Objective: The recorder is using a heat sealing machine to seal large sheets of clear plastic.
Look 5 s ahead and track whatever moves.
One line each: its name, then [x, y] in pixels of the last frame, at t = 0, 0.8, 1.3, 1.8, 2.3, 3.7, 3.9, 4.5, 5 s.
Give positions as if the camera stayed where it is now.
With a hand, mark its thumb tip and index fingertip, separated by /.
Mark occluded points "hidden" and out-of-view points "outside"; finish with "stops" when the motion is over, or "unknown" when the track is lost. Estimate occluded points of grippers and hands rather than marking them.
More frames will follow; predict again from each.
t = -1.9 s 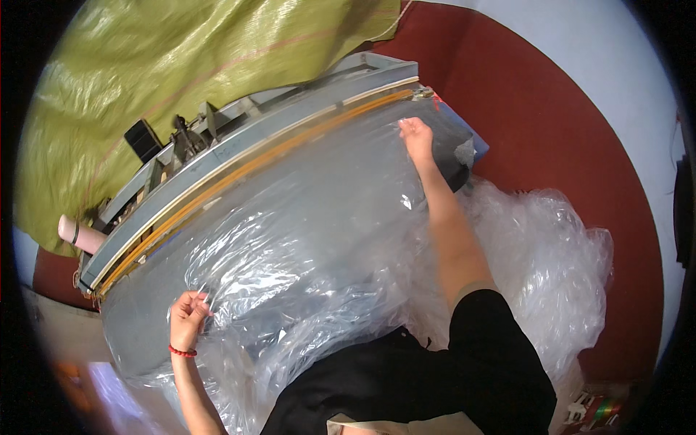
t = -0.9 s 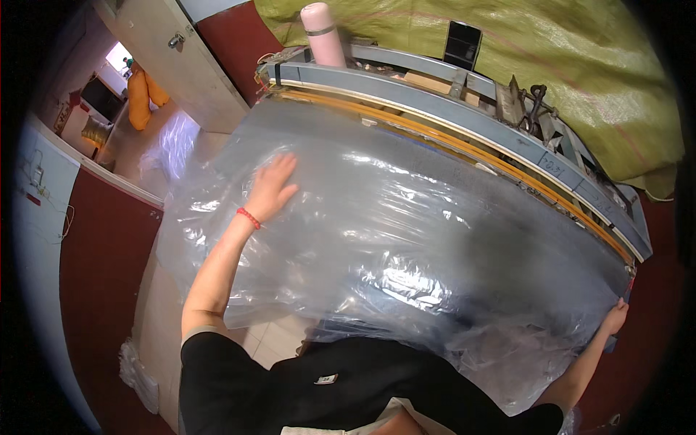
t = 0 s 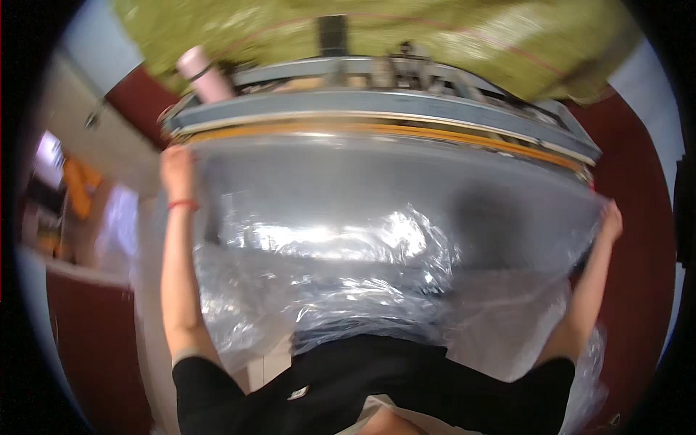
large clear plastic sheet: [381, 245] [419, 221] [390, 235] [306, 273] [353, 279] [448, 282] [457, 279] [445, 284] [354, 269]
left hand: [185, 150]/[188, 153] [195, 141]/[199, 145] [203, 151]/[204, 151] [188, 230]/[187, 227] [229, 294]/[232, 297] [421, 173]/[419, 173] [534, 245]/[531, 241] [360, 340]/[370, 347] [194, 218]/[187, 195]
right hand: [612, 202]/[610, 201] [585, 171]/[582, 173] [588, 178]/[586, 179] [376, 168]/[379, 130] [457, 170]/[460, 173] [592, 222]/[595, 229] [588, 212]/[590, 219] [586, 209]/[589, 216] [593, 213]/[595, 219]

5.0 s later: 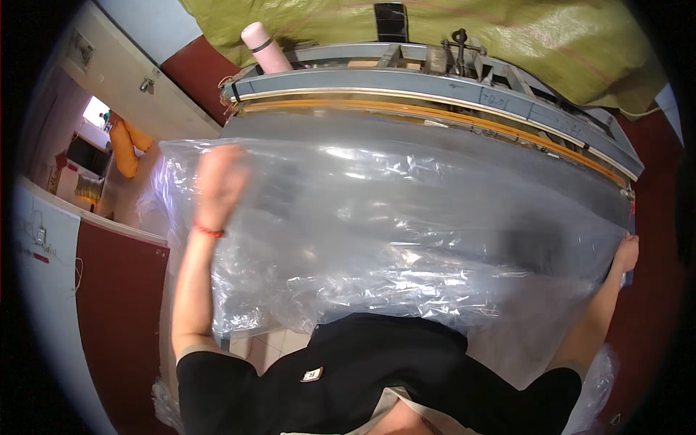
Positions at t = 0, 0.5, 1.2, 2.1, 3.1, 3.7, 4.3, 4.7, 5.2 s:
large clear plastic sheet: [391, 245] [390, 245] [431, 227] [438, 213] [415, 249] [426, 255] [479, 267] [472, 279] [465, 260]
left hand: [240, 174]/[237, 150] [283, 166]/[281, 146] [264, 115]/[269, 118] [254, 108]/[256, 110] [264, 268]/[266, 269] [196, 129]/[195, 130] [302, 103]/[301, 101] [576, 260]/[574, 255] [274, 160]/[313, 128]
right hand: [630, 232]/[632, 239] [633, 234]/[634, 240] [651, 232]/[649, 229] [629, 184]/[634, 186] [563, 165]/[565, 168] [634, 242]/[635, 250] [630, 241]/[630, 244] stops

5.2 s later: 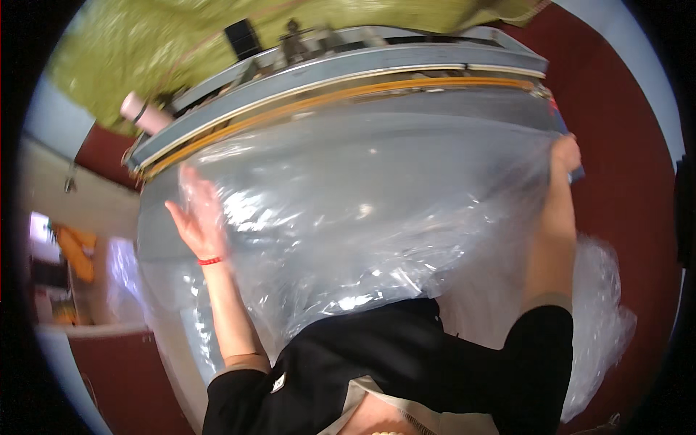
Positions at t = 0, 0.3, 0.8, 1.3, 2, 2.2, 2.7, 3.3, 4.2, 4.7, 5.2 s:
large clear plastic sheet: [375, 228] [340, 233] [358, 239] [344, 244] [353, 207] [347, 196] [345, 189] [346, 211] [274, 274] [304, 228] [318, 223]
left hand: [171, 211]/[192, 171] [171, 243]/[170, 211] [211, 262]/[202, 251] [222, 203]/[220, 193] [167, 176]/[169, 179] [164, 169]/[170, 174] [160, 170]/[167, 171] [185, 168]/[191, 175] [225, 191]/[213, 192] [195, 209]/[180, 198] [181, 202]/[166, 189]
right hand: [564, 137]/[570, 141] [565, 136]/[571, 141] [566, 137]/[571, 140] [579, 137]/[580, 141] [556, 97]/[553, 100] [524, 87]/[526, 92] [529, 87]/[532, 89] [582, 138]/[583, 137] [243, 191]/[238, 188] [502, 89]/[497, 90] [565, 132]/[569, 139]

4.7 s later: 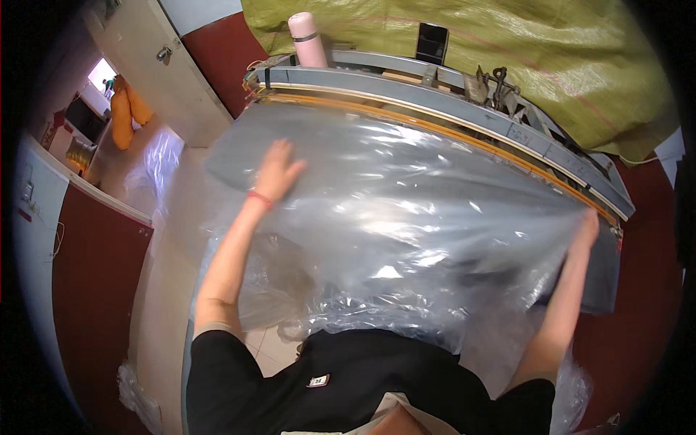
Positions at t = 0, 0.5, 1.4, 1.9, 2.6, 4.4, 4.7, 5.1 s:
large clear plastic sheet: [402, 239] [418, 242] [472, 305] [445, 280] [413, 247] [463, 235] [459, 241] [433, 245]
left hand: [309, 160]/[298, 140] [287, 142]/[277, 120] [574, 294]/[573, 295] [265, 239]/[276, 230] [264, 169]/[261, 163] [299, 99]/[298, 107] [300, 99]/[300, 107] [281, 114]/[278, 113]
right hand: [596, 214]/[592, 213] [618, 273]/[618, 279] [617, 260]/[614, 267] [616, 261]/[616, 264] [619, 263]/[618, 268] [612, 222]/[611, 226] [615, 225]/[616, 226] [541, 151]/[547, 147]

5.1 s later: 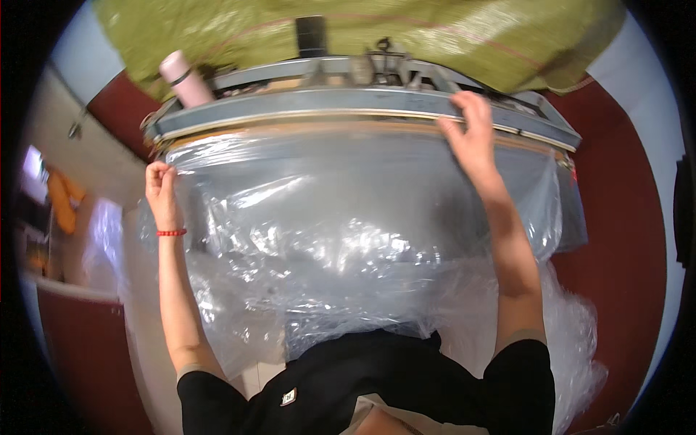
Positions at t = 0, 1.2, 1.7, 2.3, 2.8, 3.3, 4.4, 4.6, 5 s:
large clear plastic sheet: [364, 245] [323, 312] [333, 304] [363, 228] [378, 199] [360, 251] [272, 354] [266, 363] [242, 408]
left hand: [171, 168]/[168, 169] [228, 199]/[212, 181] [225, 177]/[220, 172] [204, 139]/[206, 143] [199, 138]/[200, 143] [216, 175]/[210, 176] [288, 230]/[287, 223] [292, 239]/[292, 232] [359, 256]/[364, 247]
right hand: [451, 112]/[457, 106] [546, 204]/[551, 212] [547, 202]/[552, 213] [535, 150]/[534, 153] [541, 147]/[540, 151] [538, 170]/[535, 174] [310, 148]/[311, 154] [321, 133]/[316, 143] [331, 150]/[323, 156]

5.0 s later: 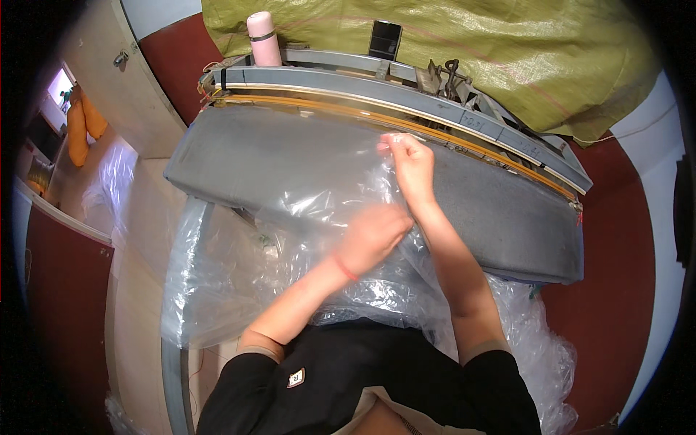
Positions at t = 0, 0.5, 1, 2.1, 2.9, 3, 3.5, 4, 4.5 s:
large clear plastic sheet: [375, 272] [387, 239] [358, 170] [228, 227] stops
smaller clear plastic sheet: [207, 277] [207, 277] [207, 277] [197, 272] [160, 287] [167, 263] [158, 283] [213, 209] [318, 209]
left hand: [397, 232]/[406, 222] [230, 228]/[235, 228] [228, 143]/[205, 126] [178, 262]/[176, 262] [177, 291]/[176, 293] [156, 282]/[153, 286] [103, 258]/[107, 242] [207, 390]/[202, 375] [416, 190]/[436, 118]
right hand: [395, 136]/[385, 140] [560, 185]/[555, 181] [571, 228]/[571, 232] [547, 153]/[551, 156] [226, 291]/[199, 265] [249, 332]/[226, 324] [326, 110]/[310, 103] [408, 142]/[394, 133] [471, 211]/[467, 202]

